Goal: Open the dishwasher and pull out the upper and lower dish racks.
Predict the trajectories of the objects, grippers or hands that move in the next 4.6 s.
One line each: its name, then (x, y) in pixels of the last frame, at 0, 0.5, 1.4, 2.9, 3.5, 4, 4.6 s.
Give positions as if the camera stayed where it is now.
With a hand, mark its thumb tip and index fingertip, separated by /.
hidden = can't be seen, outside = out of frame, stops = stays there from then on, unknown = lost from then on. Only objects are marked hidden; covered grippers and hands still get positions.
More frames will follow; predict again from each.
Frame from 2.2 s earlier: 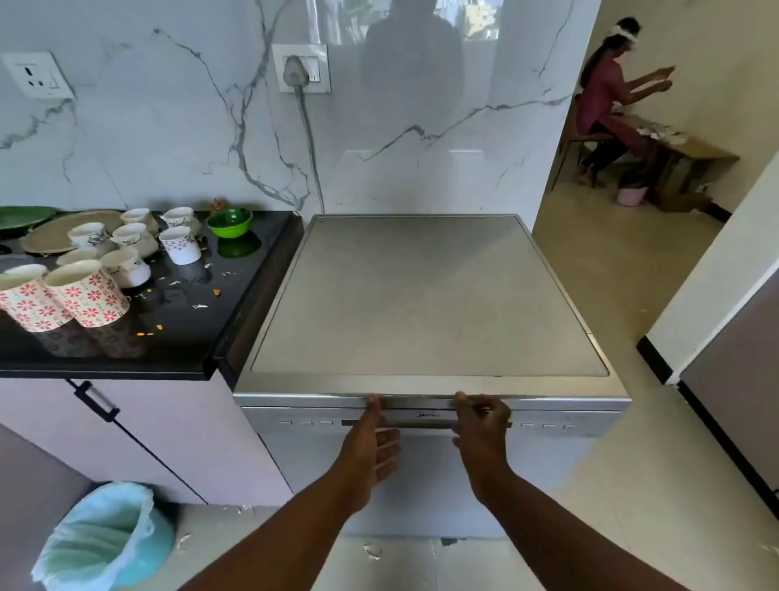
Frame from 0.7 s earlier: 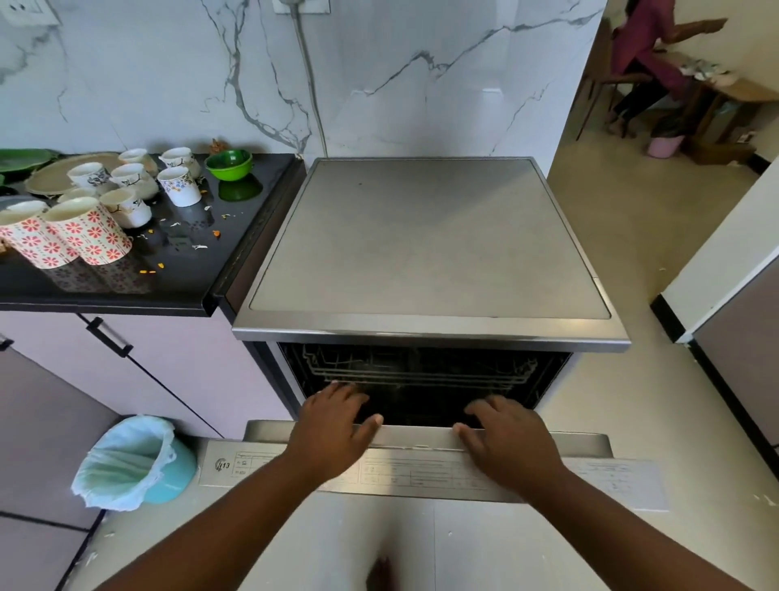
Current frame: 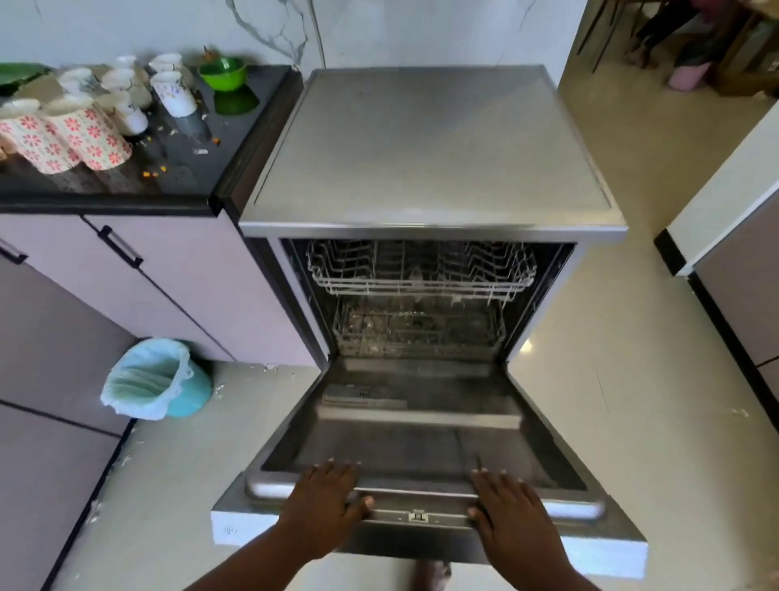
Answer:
dishwasher door: (420, 457) (414, 493) (414, 482) (411, 519) stops
lower wire dish rack: (417, 329) (417, 329) hidden (416, 316) (416, 354) (413, 437) (413, 457)
left hand: (370, 498)/(364, 461) outside outside/(370, 577) (377, 360)/(370, 339) (362, 458)/(355, 443) (349, 570)/(339, 559) (360, 507)/(350, 498)
right hand: (477, 495)/(483, 504) (459, 581)/outside outside/(447, 576) (439, 361)/(447, 345) (449, 448)/(454, 456) outside/(457, 578) (454, 485)/(454, 476)

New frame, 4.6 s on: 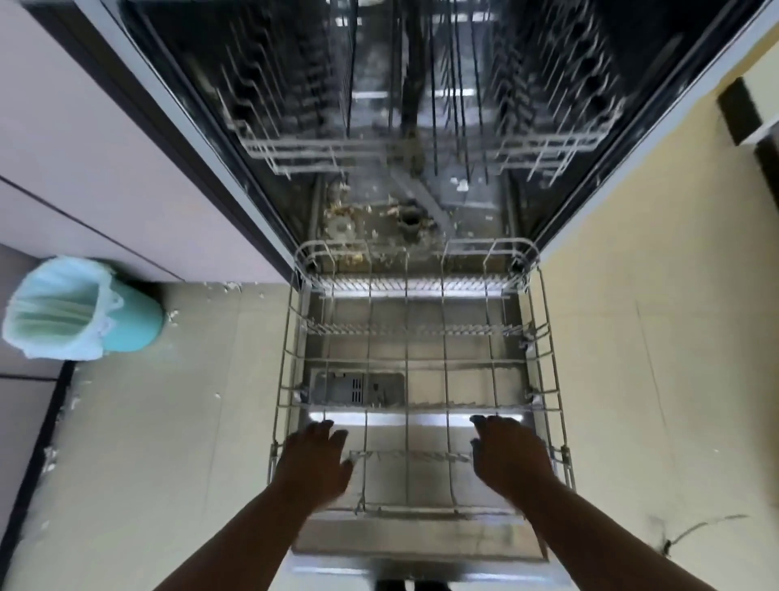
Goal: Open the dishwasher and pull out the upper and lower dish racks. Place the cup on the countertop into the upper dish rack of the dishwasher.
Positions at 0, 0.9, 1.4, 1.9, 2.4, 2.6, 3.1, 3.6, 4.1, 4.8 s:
upper wire dish rack: (420, 91) (422, 154) (422, 252) (427, 322) (431, 304) stops
left hand: (349, 467)/(337, 451) (352, 215)/(335, 215) (311, 426)/(296, 417) (303, 568)/outside outside/(243, 589) outside outside unknown
right hand: (477, 435)/(474, 418) (488, 193)/(500, 222) (499, 425)/(503, 432) (531, 565)/(534, 569) outside/(531, 579) outside outside outside outside outside

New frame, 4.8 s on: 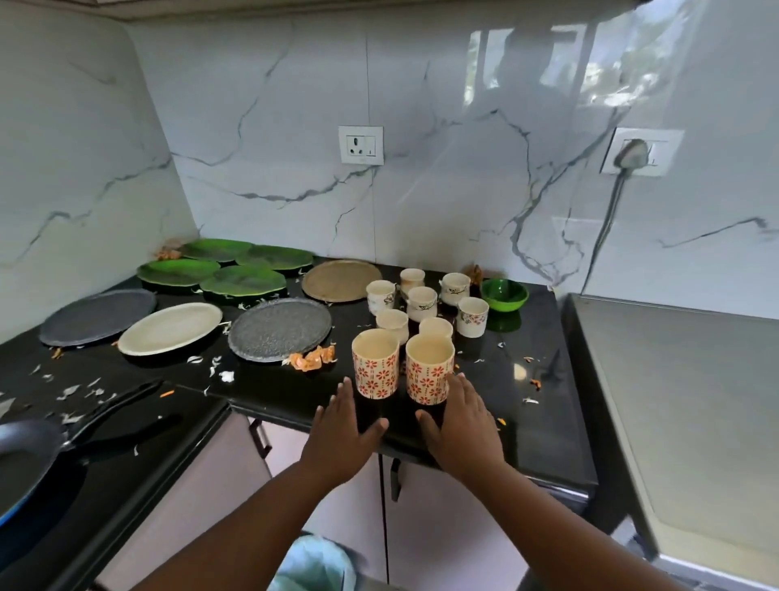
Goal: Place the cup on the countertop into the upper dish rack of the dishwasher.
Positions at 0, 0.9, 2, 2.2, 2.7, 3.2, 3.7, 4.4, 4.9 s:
red floral mug: (376, 363) (386, 364) outside outside outside outside outside outside outside
red floral mug: (430, 368) (435, 368) outside outside outside outside outside outside outside
left hand: (385, 414)/(345, 373) (400, 388)/(377, 343) outside outside outside outside outside outside (611, 506)/(603, 453)
right hand: (418, 409)/(451, 368) (406, 378)/(449, 350) outside outside outside outside outside outside (598, 488)/(640, 460)

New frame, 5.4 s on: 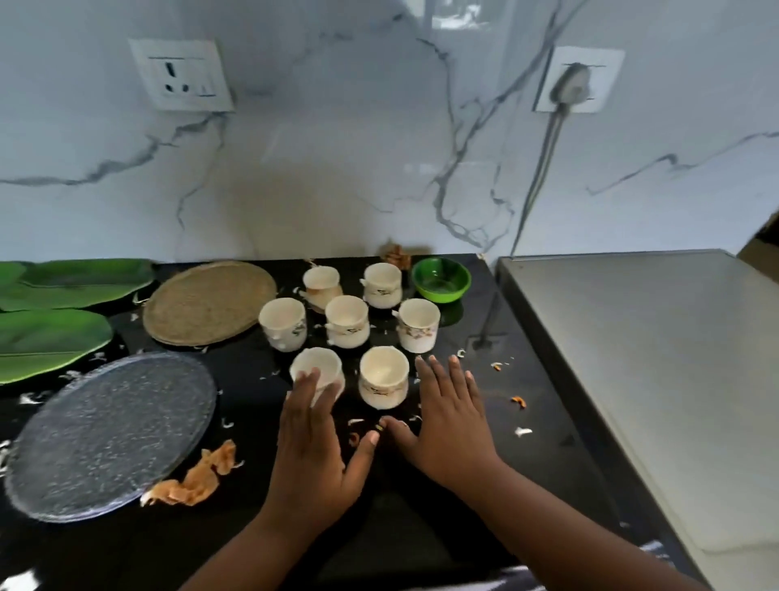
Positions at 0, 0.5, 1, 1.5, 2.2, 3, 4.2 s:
small white faceted cup: (318, 372) (317, 375) (410, 349) outside outside outside outside
small white patterned cup: (383, 377) (381, 371) (487, 360) outside outside outside outside
left hand: (373, 436)/(334, 379) (340, 388)/(292, 352) (444, 377)/(397, 327) outside outside outside outside
right hand: (384, 413)/(419, 351) (353, 387)/(385, 348) (454, 385)/(502, 345) outside outside outside outside

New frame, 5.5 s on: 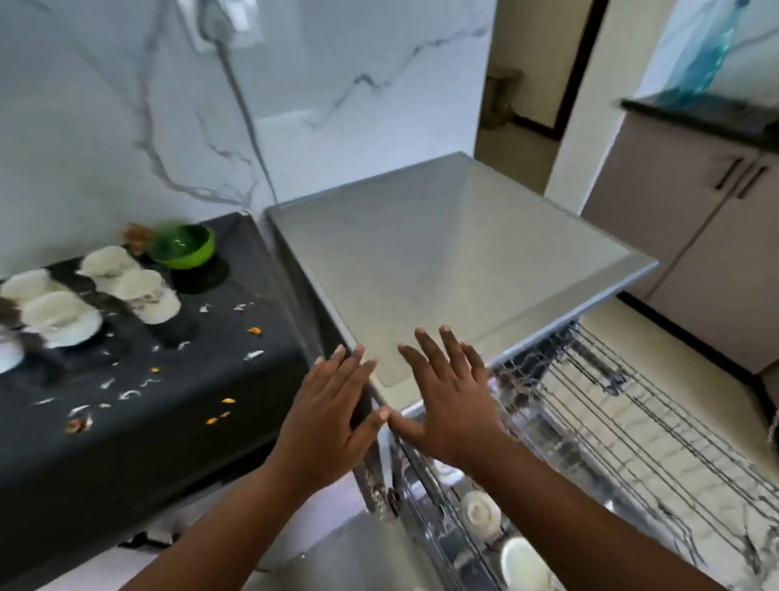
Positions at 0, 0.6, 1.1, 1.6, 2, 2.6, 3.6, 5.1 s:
small white cup with flower motif: (6, 351) (6, 351) (6, 351) outside outside (183, 315) (461, 413) (450, 414)
small white patterned cup: (61, 318) (61, 318) (61, 318) (49, 312) (46, 315) (261, 308) (532, 447) (480, 417)
left hand: (387, 405)/(375, 363) outside outside (10, 345)/outside outside (162, 313)/(167, 290) (470, 427)/(459, 406) (446, 426)/(441, 393)
right hand: (382, 404)/(405, 356) (71, 416)/(113, 349) (18, 368)/(44, 304) (12, 335)/(61, 287) (8, 332)/(55, 295) (243, 297)/(248, 303) (520, 432)/(534, 443) (475, 438)/(490, 397)

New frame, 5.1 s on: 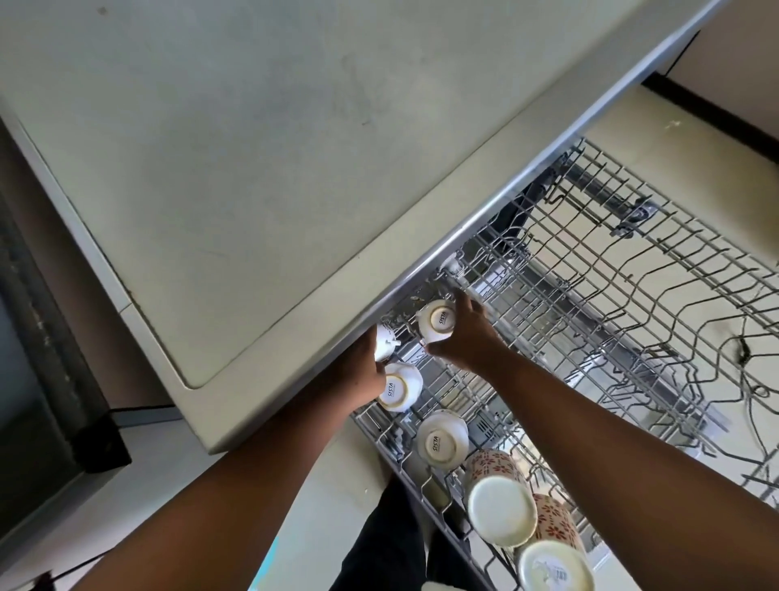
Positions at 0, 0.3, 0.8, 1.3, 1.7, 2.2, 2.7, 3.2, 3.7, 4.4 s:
small white cup with flower motif: (383, 342) (384, 346) (366, 369) stops
small stained white cup: outside outside outside outside outside outside outside outside hidden (729, 513)
left hand: (383, 353)/(373, 303) (390, 362)/(378, 317) (463, 464)/(429, 385) outside/(325, 450) outside outside outside outside unknown
right hand: (432, 351)/(450, 286) (440, 352)/(462, 293) (476, 408)/(512, 324) (326, 462)/(378, 309) outside outside outside outside unknown

